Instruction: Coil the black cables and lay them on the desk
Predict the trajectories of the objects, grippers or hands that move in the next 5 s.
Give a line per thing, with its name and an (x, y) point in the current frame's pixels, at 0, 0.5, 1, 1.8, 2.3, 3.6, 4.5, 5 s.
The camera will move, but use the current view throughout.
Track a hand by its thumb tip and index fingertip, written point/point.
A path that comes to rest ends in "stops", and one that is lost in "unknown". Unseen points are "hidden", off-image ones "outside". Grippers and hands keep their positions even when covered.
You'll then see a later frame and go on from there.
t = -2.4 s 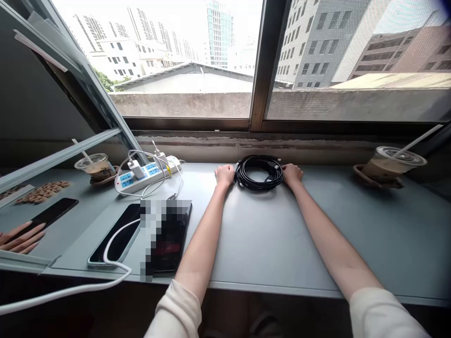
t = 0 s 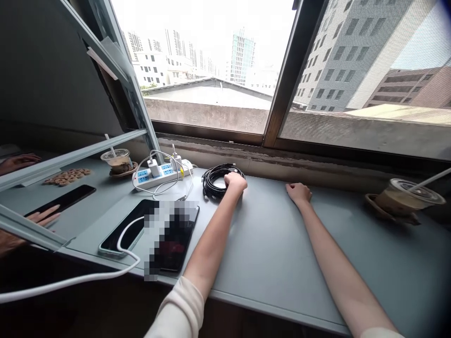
black HDMI cable: (223, 179) (216, 178) (214, 179) (192, 132) (225, 149) (446, 157) (437, 156) (432, 155)
left hand: (244, 186)/(238, 182) (236, 185)/(233, 180) (227, 163)/(225, 165) (186, 106)/(191, 107) (261, 120)/(257, 97) unknown
right hand: (286, 186)/(291, 190) (286, 185)/(290, 190) (285, 185)/(290, 189) (285, 183)/(288, 187) (286, 139)/(273, 162) outside unknown

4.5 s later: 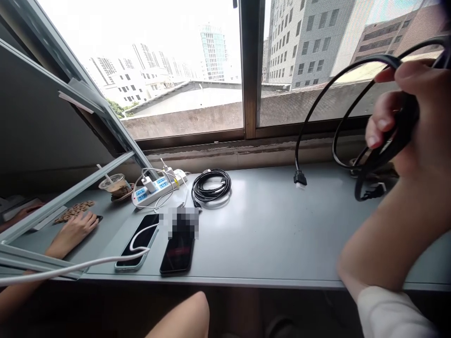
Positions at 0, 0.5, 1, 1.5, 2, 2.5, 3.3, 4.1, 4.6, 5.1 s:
black HDMI cable: (379, 116) (372, 118) (338, 128) (342, 122) (318, 126) (294, 138) (249, 148) (246, 138) (277, 111) (285, 130)

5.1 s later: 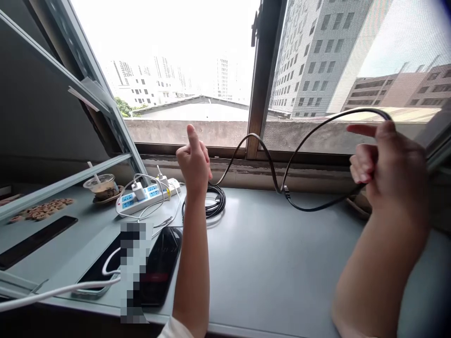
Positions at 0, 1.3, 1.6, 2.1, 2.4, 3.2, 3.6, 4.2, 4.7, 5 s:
black HDMI cable: (292, 164) (274, 194) (286, 179) (280, 163) (282, 155) (303, 142) (294, 128) (292, 152) (321, 160) (320, 163)
left hand: (191, 128)/(205, 162) (275, 149)/(266, 178) (277, 168)/(270, 146) (255, 141)/(250, 163) (253, 138)/(243, 164) (297, 164)/(304, 177) (248, 132)/(254, 150) (246, 144)/(252, 152) (279, 149)/(282, 165) (299, 153)/(293, 156)
right hand: (380, 123)/(346, 130) (275, 175)/(269, 168) (289, 162)/(282, 147) (284, 151)/(281, 147) (294, 147)/(293, 151) (333, 149)/(346, 181) (320, 130)/(336, 116) (321, 142)/(368, 89) (354, 137)/(369, 110) (356, 138)/(345, 127)

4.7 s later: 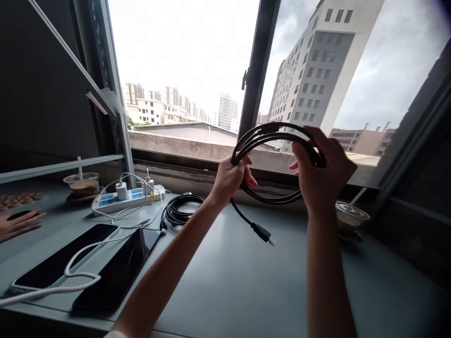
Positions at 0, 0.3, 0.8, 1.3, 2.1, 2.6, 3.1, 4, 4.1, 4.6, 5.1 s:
black HDMI cable: (278, 162) (280, 167) (268, 163) (289, 174) (267, 185) (267, 187) (268, 183) (241, 219) stops
left hand: (250, 153)/(252, 166) (262, 156)/(261, 161) (236, 143)/(245, 137) (262, 148)/(274, 142) (258, 148)/(264, 148) (256, 149)/(261, 151) (254, 182)/(255, 179) (231, 208)/(226, 205) (230, 208)/(226, 206) (231, 217)/(234, 214) (229, 224)/(237, 229)
right hand: (295, 146)/(302, 130) (300, 149)/(294, 142) (287, 150)/(285, 139) (310, 150)/(301, 143) (287, 150)/(269, 168) (274, 160)/(274, 153) unknown

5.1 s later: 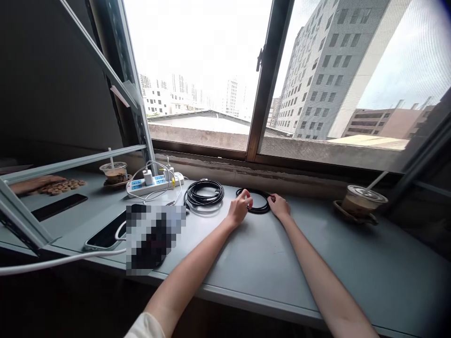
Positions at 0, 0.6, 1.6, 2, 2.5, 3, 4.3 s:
left hand: (244, 205)/(251, 209) (237, 194)/(241, 191) (240, 193)/(233, 192) (238, 188)/(230, 190) (237, 194)/(231, 190) (228, 192)/(228, 190) (214, 175)/(213, 179)

